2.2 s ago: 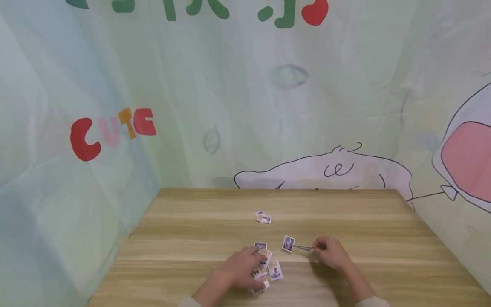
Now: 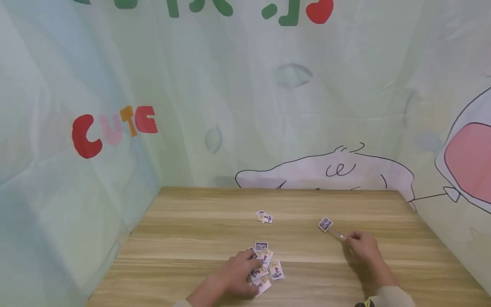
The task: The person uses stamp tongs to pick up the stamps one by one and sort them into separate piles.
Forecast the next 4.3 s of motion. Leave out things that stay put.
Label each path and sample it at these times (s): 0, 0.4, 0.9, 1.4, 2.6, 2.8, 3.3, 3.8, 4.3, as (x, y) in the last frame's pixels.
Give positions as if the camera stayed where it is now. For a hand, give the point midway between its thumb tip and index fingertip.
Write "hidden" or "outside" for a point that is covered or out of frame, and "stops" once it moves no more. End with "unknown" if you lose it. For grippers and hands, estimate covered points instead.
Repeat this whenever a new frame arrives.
metal stamp tongs: (341, 236) (340, 233) (340, 231) (340, 232) (341, 239) (338, 240) (326, 242) (314, 243) (302, 245)
right hand: (337, 239) (336, 237) (335, 237) (336, 237) (337, 245) (333, 245) (322, 246) (311, 246) (300, 248)

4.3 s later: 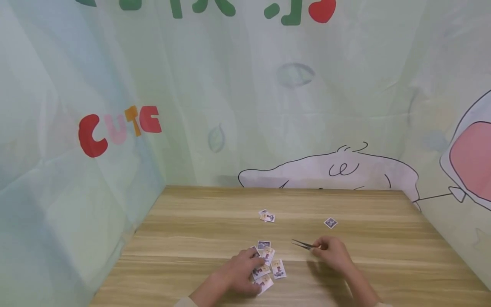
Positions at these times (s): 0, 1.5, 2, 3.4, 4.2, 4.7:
metal stamp tongs: (305, 245) (287, 252) (285, 250) (286, 254) (291, 251) (290, 244)
white and orange illustrated stamp: (268, 255) (268, 255) (268, 255) (267, 255) (273, 252) (272, 245)
right hand: (302, 248) (285, 252) (283, 251) (285, 254) (289, 253) (289, 247)

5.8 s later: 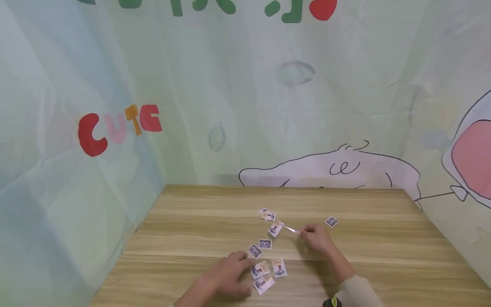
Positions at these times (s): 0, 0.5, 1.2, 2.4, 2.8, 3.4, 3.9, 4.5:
metal stamp tongs: (293, 230) (291, 223) (291, 217) (294, 220) (294, 224) (294, 229) (298, 232) (297, 247)
white and orange illustrated stamp: (275, 228) (274, 219) stops
left hand: (244, 273) (247, 283) (249, 289) stops
right hand: (291, 233) (289, 225) (289, 222) (290, 223) (291, 228) (292, 231) (295, 235) (294, 248)

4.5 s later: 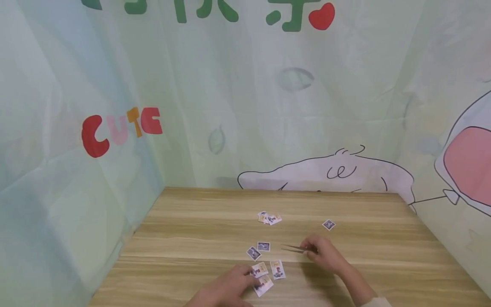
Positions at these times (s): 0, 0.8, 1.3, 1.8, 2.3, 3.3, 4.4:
metal stamp tongs: (295, 249) (296, 264) (292, 272) (286, 274) (282, 276) (284, 275) (298, 264)
white and orange illustrated stamp: (264, 287) (264, 287) (264, 287) (264, 287) (264, 287) (264, 283) (276, 261)
right hand: (293, 249) (294, 263) (291, 271) (285, 270) (282, 272) (282, 272) (297, 265)

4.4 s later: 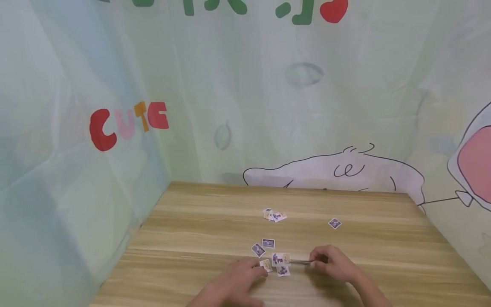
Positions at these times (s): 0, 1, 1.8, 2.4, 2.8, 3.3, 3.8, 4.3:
metal stamp tongs: (302, 262) (321, 251) (311, 237) (304, 228) (301, 225) stops
white and orange illustrated stamp: (281, 258) (301, 244) (292, 230) (285, 220) (283, 216) (281, 217) (285, 211) (285, 214)
left hand: (257, 286) (268, 291) stops
right hand: (301, 263) (320, 252) (308, 238) (301, 229) (297, 226) stops

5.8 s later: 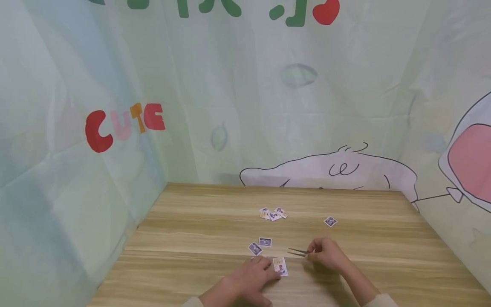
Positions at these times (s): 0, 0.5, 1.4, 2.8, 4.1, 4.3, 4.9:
metal stamp tongs: (300, 252) (299, 262) (290, 256) (293, 260) (304, 259) (303, 257) (302, 250)
white and orange illustrated stamp: (280, 267) (278, 266) (277, 266) (277, 267) (284, 260) (284, 257) (283, 248)
left hand: (268, 287) (265, 287) (268, 287) (267, 287) (257, 279) (255, 278) (251, 271)

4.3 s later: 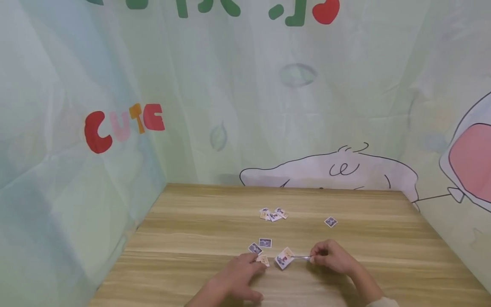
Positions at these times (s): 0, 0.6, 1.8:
metal stamp tongs: (304, 258) (302, 251) (302, 227)
white and orange illustrated stamp: (285, 258) (283, 249) (285, 221)
left hand: (255, 279) (251, 272) (247, 268)
right hand: (302, 258) (300, 251) (299, 229)

